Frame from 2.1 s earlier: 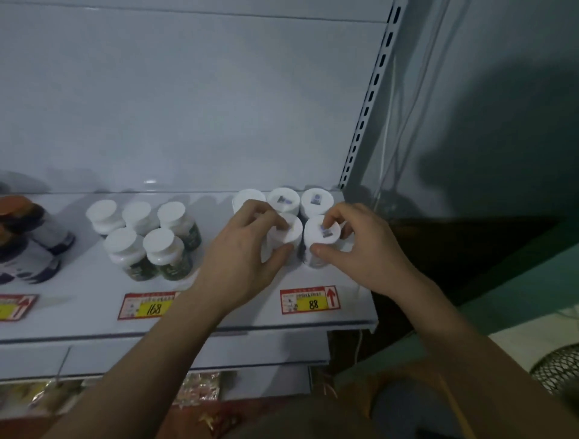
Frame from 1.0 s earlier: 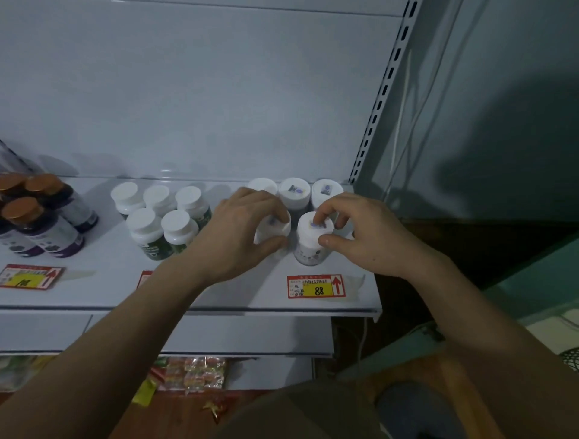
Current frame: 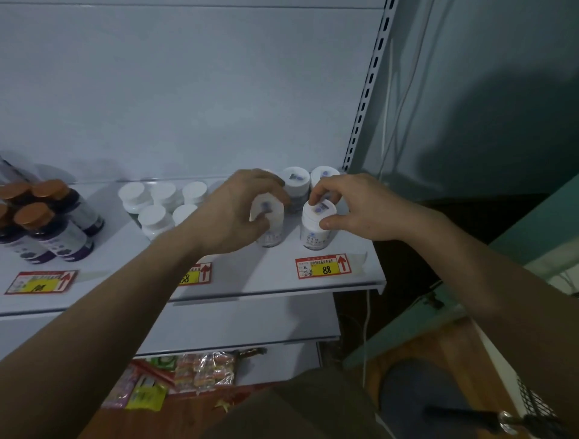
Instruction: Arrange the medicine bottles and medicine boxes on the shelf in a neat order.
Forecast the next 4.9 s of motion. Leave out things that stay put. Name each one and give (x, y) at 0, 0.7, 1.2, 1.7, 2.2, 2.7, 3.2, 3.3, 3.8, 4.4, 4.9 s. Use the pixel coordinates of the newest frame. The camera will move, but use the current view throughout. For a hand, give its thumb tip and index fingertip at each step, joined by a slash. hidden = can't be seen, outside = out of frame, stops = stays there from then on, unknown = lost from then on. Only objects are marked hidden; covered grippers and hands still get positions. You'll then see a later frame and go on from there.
white medicine jar: (269, 220) (272, 224) (280, 226) (282, 223) (287, 228) stops
white medicine jar: (325, 177) (325, 177) (325, 177) (325, 177) (336, 186) (352, 214) (346, 220) stops
white medicine jar with plain lid: (266, 178) (266, 178) (266, 178) (266, 178) (266, 178) (266, 178) (266, 178) (266, 178) (268, 188) (293, 187) (293, 194)
white medicine jar: (295, 185) (295, 185) (295, 185) (295, 185) (295, 185) (295, 185) (295, 185) (295, 185) (297, 186) (320, 187) (320, 192)
left hand: (266, 217)/(285, 202) (276, 222)/(277, 196) (283, 222)/(280, 196) (287, 222)/(284, 195) (314, 217)/(313, 201) (311, 226)/(313, 209) (313, 230)/(313, 211) (316, 219)/(313, 197) (272, 186)/(281, 167) (302, 176)/(301, 168) (295, 187)/(302, 181)
right hand: (321, 224)/(310, 202) (322, 224)/(311, 203) (313, 228)/(301, 199) (316, 213)/(307, 191) (338, 188)/(331, 166) (351, 216)/(334, 191) (340, 229)/(328, 201) (339, 223)/(327, 191) (292, 188)/(284, 165) (305, 186)/(315, 172) (312, 182)/(314, 182)

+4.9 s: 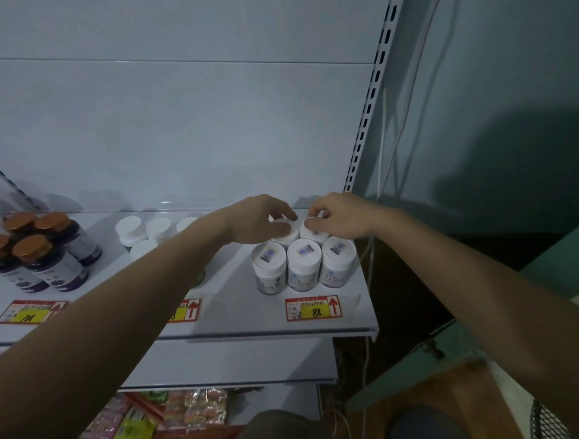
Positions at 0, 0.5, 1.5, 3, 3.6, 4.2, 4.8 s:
white medicine jar: (337, 262) (337, 260) (331, 258) (326, 258) (339, 261) (333, 257) (333, 257)
left hand: (288, 225)/(296, 219) (302, 294)/(283, 209) (286, 289)/(256, 209) (289, 279)/(270, 221) (303, 278)/(280, 220) (249, 229)/(228, 183) (109, 236)/(112, 228)
right hand: (304, 221)/(308, 220) (321, 284)/(317, 218) (320, 283)/(332, 213) (305, 274)/(316, 228) (318, 277)/(328, 232) (302, 248)/(328, 198) (177, 233)/(173, 220)

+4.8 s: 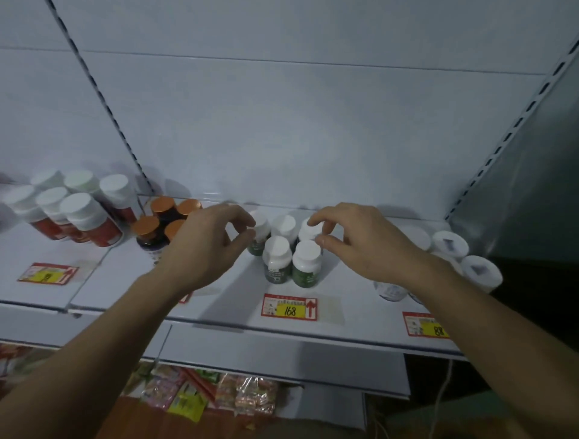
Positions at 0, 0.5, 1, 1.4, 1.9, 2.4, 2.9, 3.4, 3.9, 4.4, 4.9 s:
green-label bottle: (278, 260) (278, 260) (278, 260) (276, 262) (271, 262) (265, 263) stops
green-label bottle: (311, 232) (317, 229) (349, 224) (330, 261) (312, 271) (312, 271) (312, 271) (318, 267) (325, 267) stops
green-label bottle: (258, 234) (258, 234) (258, 234) (258, 234) (258, 234) (258, 234) (258, 234) (258, 234) (258, 234) (260, 225) (283, 231)
green-label bottle: (284, 228) (284, 228) (284, 228) (284, 228) (284, 228) (284, 228) (284, 228) (284, 228) (284, 228) (298, 224) (312, 233)
left hand: (254, 230)/(254, 222) (253, 213)/(264, 197) (308, 219)/(317, 206) (286, 239)/(294, 231) (277, 261)/(279, 238) (271, 260)/(277, 236) (269, 260)/(273, 237) (270, 262)/(274, 236) (255, 211)/(263, 192) (258, 218)/(276, 205) (277, 233)/(300, 212)
right hand: (316, 234)/(309, 220) (323, 231)/(312, 212) (358, 212)/(354, 199) (335, 259)/(326, 238) (303, 259)/(290, 237) (297, 265)/(284, 240) (323, 238)/(319, 217) (321, 261)/(317, 243) (300, 223)/(301, 205) (299, 213)/(297, 202) (307, 232)/(307, 218)

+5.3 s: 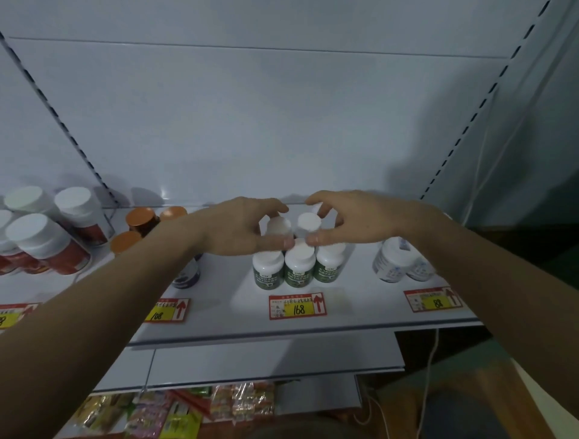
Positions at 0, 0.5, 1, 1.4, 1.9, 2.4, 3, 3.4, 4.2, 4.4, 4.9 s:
four dark bottles with orange caps: (156, 237) (156, 237) (156, 237) (156, 237) (156, 237) (156, 237) (156, 237) (160, 245) (157, 251) stops
left hand: (292, 239)/(289, 208) (294, 277)/(275, 226) (292, 278)/(275, 228) (296, 286)/(273, 231) (298, 267)/(264, 199) (121, 215)/(116, 194) (114, 273)/(110, 197) (144, 286)/(148, 212) (137, 302)/(144, 212) (112, 297)/(114, 227) outside
right hand: (306, 239)/(304, 202) (307, 276)/(309, 227) (305, 280)/(311, 229) (302, 284)/(309, 231) (307, 271)/(308, 206) (217, 243)/(210, 209) (156, 270)/(171, 194) (163, 282)/(174, 217) (166, 294)/(181, 222) (189, 265)/(190, 195) (97, 232)/(98, 196)

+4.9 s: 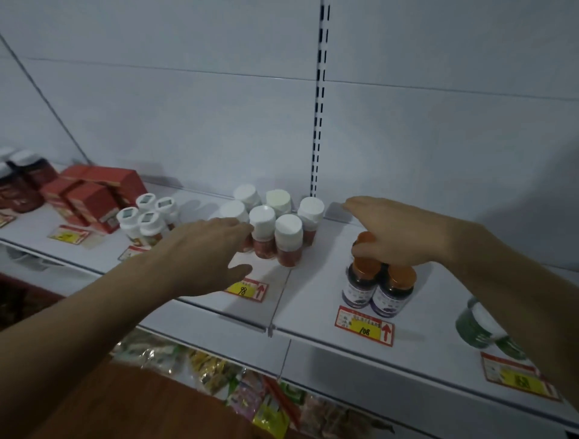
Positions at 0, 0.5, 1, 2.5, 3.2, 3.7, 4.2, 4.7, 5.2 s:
red-label white bottle: (234, 217) (234, 217) (234, 223) (221, 239) (222, 243) (219, 241) (218, 236) (225, 236) (224, 235)
red-label white bottle: (263, 231) (263, 231) (263, 231) (248, 238) stops
red-label white bottle: (289, 240) (289, 240) (289, 240) (274, 251) (268, 252) stops
red-label white bottle: (247, 196) (247, 196) (245, 194) (233, 208) (232, 210) (224, 209) (227, 206) stops
red-label bottle with cream cap: (279, 201) (279, 201) (279, 201) (279, 201) (279, 201) (279, 201) (260, 202) (256, 207) (247, 204)
red-label white bottle: (309, 218) (309, 218) (302, 210) (266, 214) (255, 213) (240, 209) stops
left hand: (259, 264)/(256, 230) (225, 220)/(235, 182) (230, 239)/(249, 178) (223, 262)/(243, 207) (223, 263)/(240, 210) (219, 260)/(232, 190) (223, 256)/(233, 199) (231, 256)/(237, 186) (231, 263)/(233, 198)
right hand: (349, 245)/(345, 212) (312, 222)/(305, 189) (306, 223)/(294, 196) (260, 268)/(275, 214) (253, 270)/(275, 212) (260, 217)/(294, 188) (250, 207)/(254, 196) (251, 210)/(255, 201) (254, 228)/(295, 173)

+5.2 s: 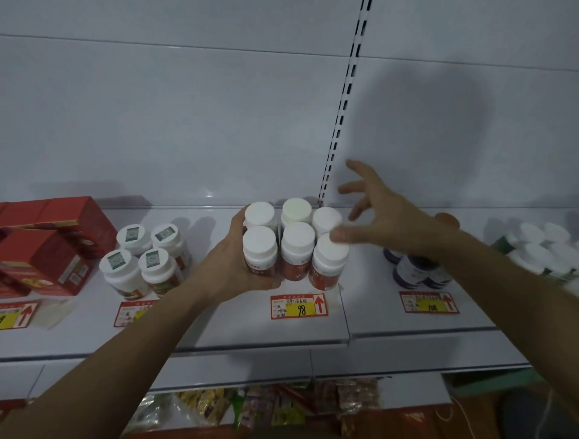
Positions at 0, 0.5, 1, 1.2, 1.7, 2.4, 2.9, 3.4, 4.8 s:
red-label white bottle: (298, 251) (298, 250) (297, 250) (296, 250) (298, 259) (297, 259) (295, 261) (295, 264) (299, 270)
red-label white bottle: (328, 262) (330, 255) (331, 249) (329, 251) (331, 256) (328, 264) stops
left hand: (279, 283)/(260, 208) (280, 283)/(266, 209) (280, 282)/(264, 210) (281, 280)/(264, 212) (282, 287)/(263, 219) (282, 298)/(259, 218) (284, 299)/(247, 226) (274, 291)/(250, 257) (276, 288)/(252, 262)
right hand: (329, 238)/(340, 166) (317, 282)/(325, 212) (319, 275)/(320, 206) (319, 276)/(318, 207) (319, 283)/(320, 214) (341, 268)/(341, 188) (296, 246)/(287, 226) (290, 248)/(300, 228) (310, 247)/(311, 224)

